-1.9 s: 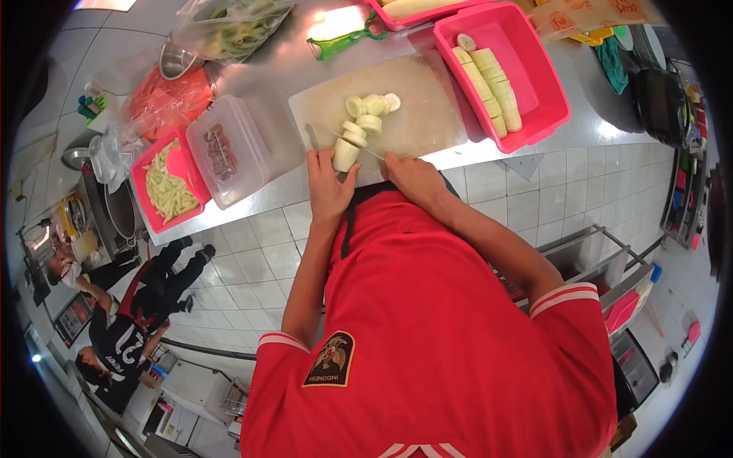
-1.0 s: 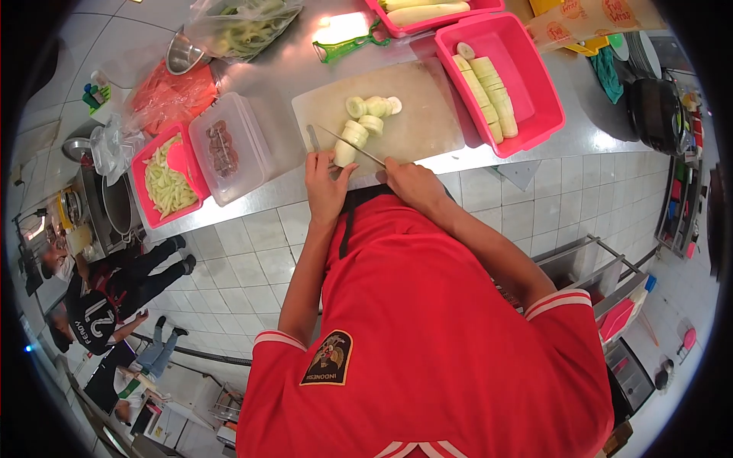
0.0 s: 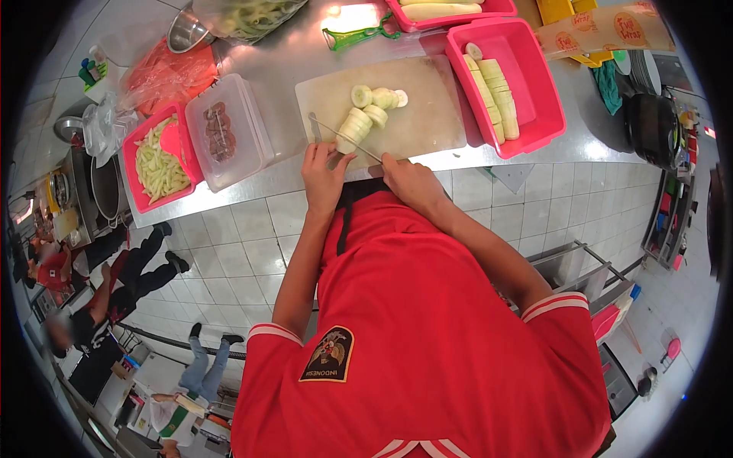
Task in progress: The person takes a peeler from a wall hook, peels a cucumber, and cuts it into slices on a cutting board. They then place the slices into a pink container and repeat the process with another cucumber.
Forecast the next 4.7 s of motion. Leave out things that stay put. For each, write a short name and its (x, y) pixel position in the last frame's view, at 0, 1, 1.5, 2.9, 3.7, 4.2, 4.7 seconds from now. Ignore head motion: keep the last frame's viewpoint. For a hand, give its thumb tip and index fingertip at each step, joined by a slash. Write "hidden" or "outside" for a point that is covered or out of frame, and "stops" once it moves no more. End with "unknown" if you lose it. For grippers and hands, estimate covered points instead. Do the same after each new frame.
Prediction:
green-handled knife: (366, 152) (365, 156) (367, 155) (420, 117) (430, 95) (437, 116) (437, 116)
sliced peeled cucumber: (361, 121) (360, 120) (361, 118) (363, 109) (368, 108) (371, 103) (370, 100)
left hand: (352, 155)/(336, 148) (346, 154)/(333, 144) (344, 154)/(335, 144) (324, 150)/(326, 130) (362, 147)/(342, 123) (357, 147)/(338, 125) (381, 133)/(342, 102)
right hand: (386, 173)/(392, 166) (386, 175)/(391, 167) (377, 171)/(386, 165) (429, 146)/(435, 147) (436, 116)/(439, 90) (404, 112)/(387, 75) (400, 98)/(376, 83)

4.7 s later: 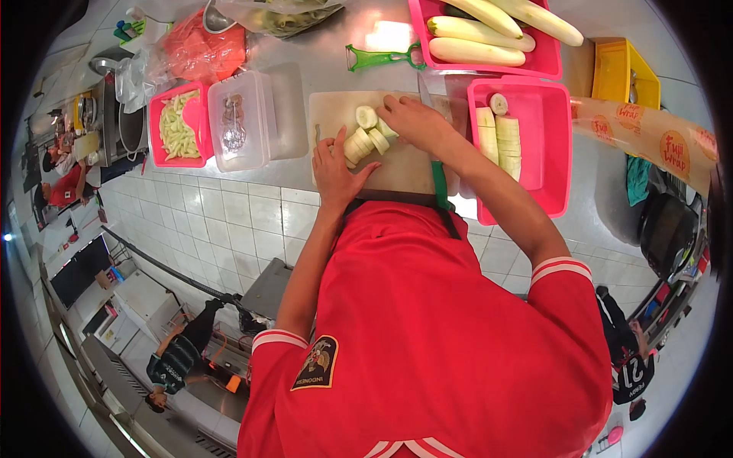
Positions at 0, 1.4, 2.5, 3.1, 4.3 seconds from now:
sliced peeled cucumber: (369, 135) (354, 116) (356, 122) (354, 125) (333, 133)
left hand: (376, 164)/(345, 127) (361, 136)/(343, 111) (362, 134)/(354, 111) (362, 135)/(353, 110) (299, 126)/(313, 119)
right hand: (405, 133)/(384, 114) (394, 118)/(368, 98) (379, 138)/(362, 109) (375, 137)/(363, 107) (363, 140)/(349, 113)

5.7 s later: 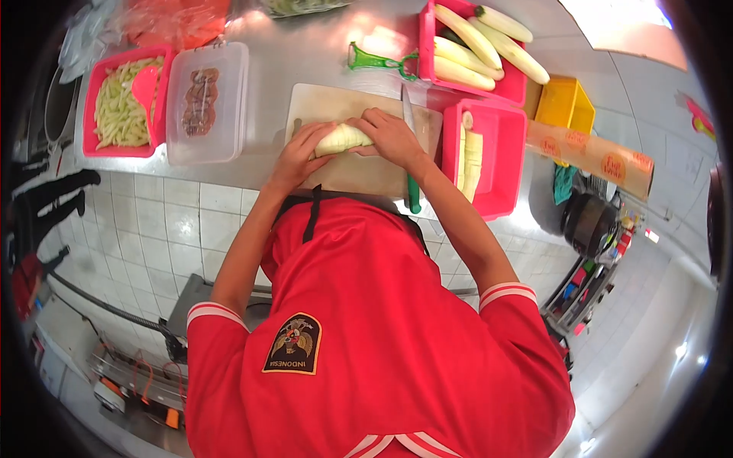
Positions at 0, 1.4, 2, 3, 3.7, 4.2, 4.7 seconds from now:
sliced peeled cucumber: (344, 139) (496, 143) (486, 122) (493, 127) (487, 124) (494, 126) (488, 123)
left hand: (331, 157)/(335, 124) (491, 156)/(510, 135) (482, 135)/(496, 113) (475, 128)/(485, 118) (475, 130)/(485, 114) (483, 130)/(486, 120) (471, 133)/(469, 127)
right hand: (354, 151)/(349, 121) (503, 160)/(511, 142) (490, 140)/(498, 118) (502, 161)/(504, 147) (495, 144)/(510, 132) (497, 148)/(508, 135) (496, 149)/(498, 139)

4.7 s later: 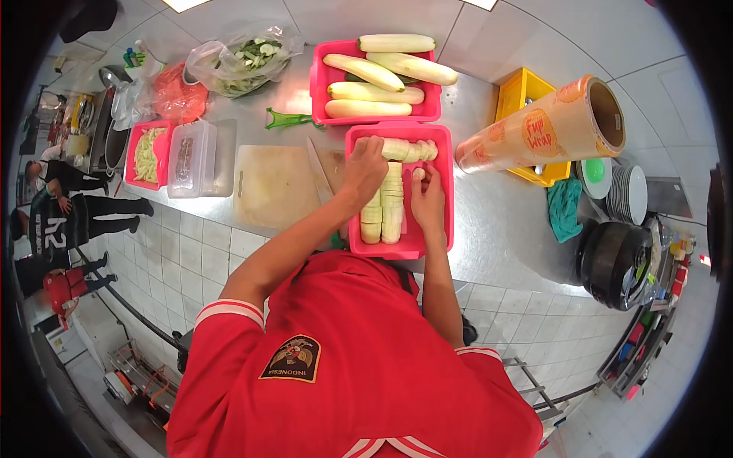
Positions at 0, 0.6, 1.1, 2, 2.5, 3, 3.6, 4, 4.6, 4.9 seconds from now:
left hand: (375, 163)/(374, 158) (389, 151)/(390, 161) (385, 159)/(392, 163) (384, 161)/(389, 161) (388, 162)/(395, 158) (395, 166)/(396, 158) (411, 166)/(400, 157) (396, 166)/(396, 162) (392, 168)/(401, 141) (387, 174)/(394, 143)
right hand: (415, 176)/(426, 166) (404, 164)/(412, 159) (405, 165)/(411, 158) (404, 165)/(412, 161) (409, 162)/(410, 160) (411, 160)/(412, 161) (417, 165)/(416, 164) (412, 165)/(414, 163) (412, 171)/(414, 165) (406, 172)/(410, 167)

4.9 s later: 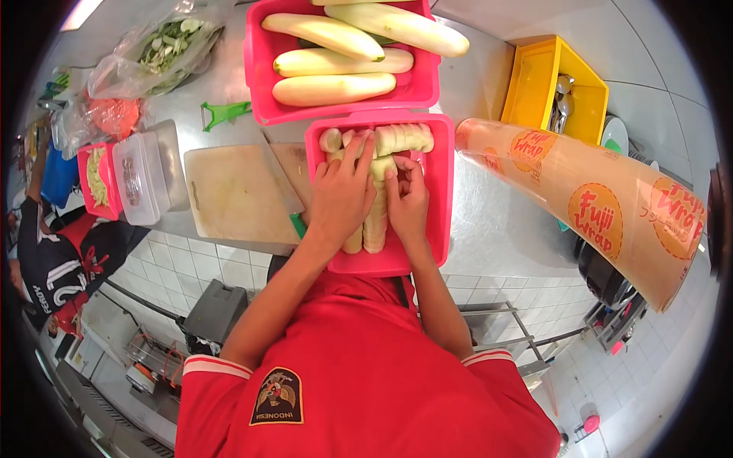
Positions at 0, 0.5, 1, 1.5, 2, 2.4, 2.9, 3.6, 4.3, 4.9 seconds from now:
cucumber end piece: (331, 140) (331, 140) (331, 140) (331, 140) (332, 143) (334, 147) (335, 151) (330, 147) (331, 156) (227, 294)
left hand: (365, 182)/(372, 141) (364, 180)/(363, 140) (329, 188)/(330, 161) (282, 234)/(279, 219) (273, 246)/(269, 234) (273, 238)/(268, 229) (272, 232)/(267, 226) (270, 231)/(266, 226) (267, 239)/(265, 233) (232, 309)/(218, 289)
right hand: (390, 172)/(395, 162) (383, 170)/(393, 161) (409, 190)/(416, 169) (361, 177)/(358, 155) (336, 143)/(347, 135) (330, 144)/(339, 136) (344, 146)/(368, 140) (332, 163)/(343, 144) (327, 163)/(330, 161) (223, 294)/(232, 288)

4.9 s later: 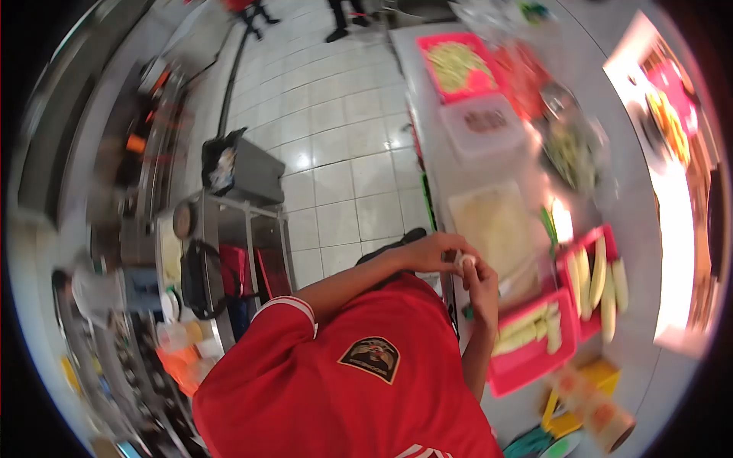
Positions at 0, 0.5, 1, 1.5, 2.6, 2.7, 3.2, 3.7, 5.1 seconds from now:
green-handled knife: (515, 278) (515, 278) (515, 278) (515, 278) (515, 282) (515, 283) (512, 281) (497, 279) (492, 279)
cucumber end piece: (465, 263) (265, 157) hidden hidden hidden hidden hidden hidden hidden
whole peeled cucumber: (599, 271) (599, 271) (599, 271) (599, 271) (598, 279) (595, 279) (581, 276) (495, 240) (497, 231)
left hand: (462, 275)/(475, 258) (271, 163)/(264, 150) (340, 194)/(348, 190) (422, 172)/(416, 177) (589, 273)/(608, 263) (589, 269)/(608, 260) (578, 266)/(580, 254) (489, 236)/(483, 227) (488, 226)/(504, 214)
right hand: (466, 261)/(459, 262) (440, 199)/(437, 201) (456, 200)/(453, 201) (476, 269)/(499, 274) (497, 287)/(505, 298) (497, 287)/(506, 298) (493, 290)/(504, 298) (477, 290)/(480, 296) (473, 291)/(474, 296)

